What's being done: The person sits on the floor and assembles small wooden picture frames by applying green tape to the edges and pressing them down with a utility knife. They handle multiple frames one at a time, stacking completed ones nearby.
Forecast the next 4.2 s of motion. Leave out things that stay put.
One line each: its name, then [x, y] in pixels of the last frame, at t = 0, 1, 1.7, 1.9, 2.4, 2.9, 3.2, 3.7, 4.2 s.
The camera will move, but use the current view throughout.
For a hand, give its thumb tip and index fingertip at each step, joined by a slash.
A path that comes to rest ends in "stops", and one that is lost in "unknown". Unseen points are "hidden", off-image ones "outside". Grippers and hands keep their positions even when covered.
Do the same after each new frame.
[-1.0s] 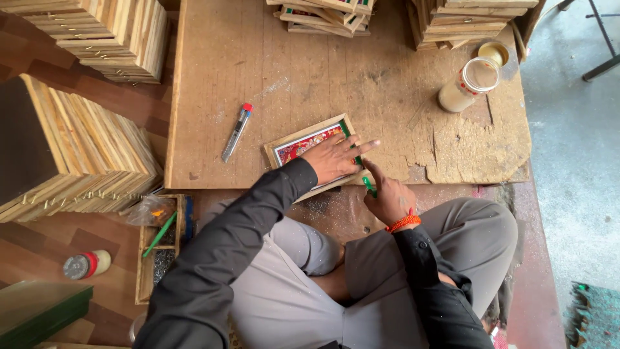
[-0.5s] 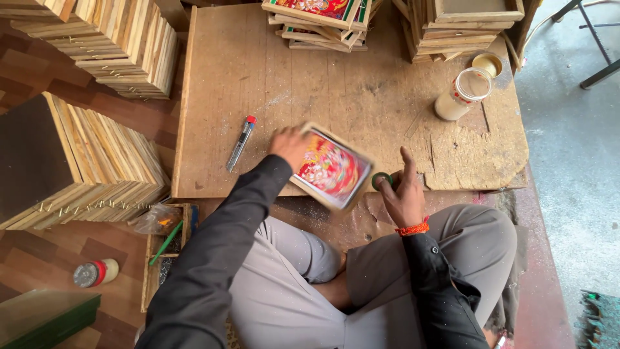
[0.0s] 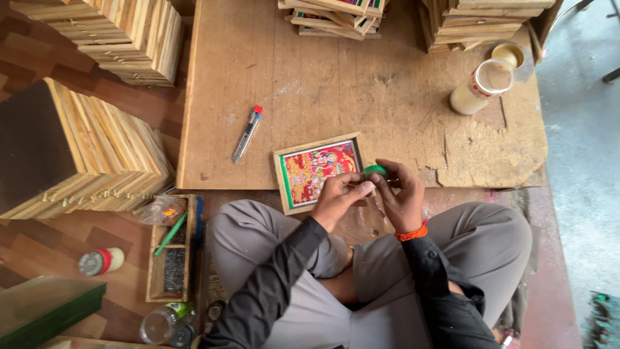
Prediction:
green tape roll: [374, 174] [372, 210] [370, 192] [369, 187] [371, 189] [370, 190] [370, 188] [374, 179] [377, 189]
left hand: [367, 185]/[369, 179] [355, 147]/[351, 146] [342, 130]/[335, 128] [343, 170]/[354, 165] [343, 176]/[366, 175] [336, 147]/[349, 129] [335, 155]/[352, 136] [323, 151]/[323, 143] [265, 130]/[259, 122]
right hand: [373, 174]/[380, 160] [372, 216]/[365, 190] [372, 196]/[368, 181] [371, 200]/[370, 174] [375, 196]/[370, 168] [376, 200]/[367, 169] [374, 197]/[366, 165] [372, 185]/[380, 180] [372, 191]/[373, 160]

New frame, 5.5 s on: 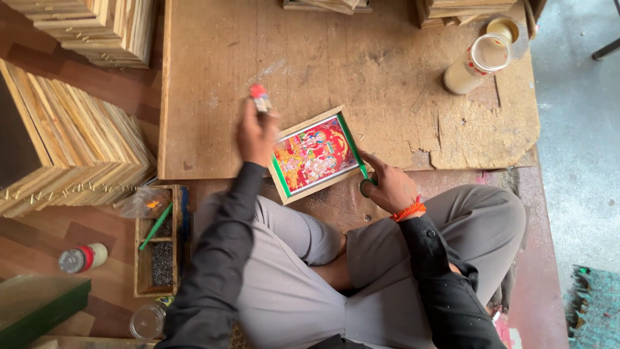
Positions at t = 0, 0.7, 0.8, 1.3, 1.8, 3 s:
small wooden frame with red picture: [314, 155] [310, 148] [311, 148] [312, 147] [316, 153] outside
green tape roll: [368, 184] [365, 175] [364, 175] [359, 185] [407, 153] [399, 162]
left hand: [274, 113]/[265, 109] [337, 164]/[353, 161] [335, 164]/[359, 163] [337, 157]/[355, 159] [339, 193]/[342, 176] [309, 149]/[311, 142]
right hand: [368, 187]/[361, 149] [368, 185]/[359, 150] [368, 186]/[357, 151] [358, 187]/[351, 149] [409, 147]/[416, 110] [457, 327]/[489, 319]

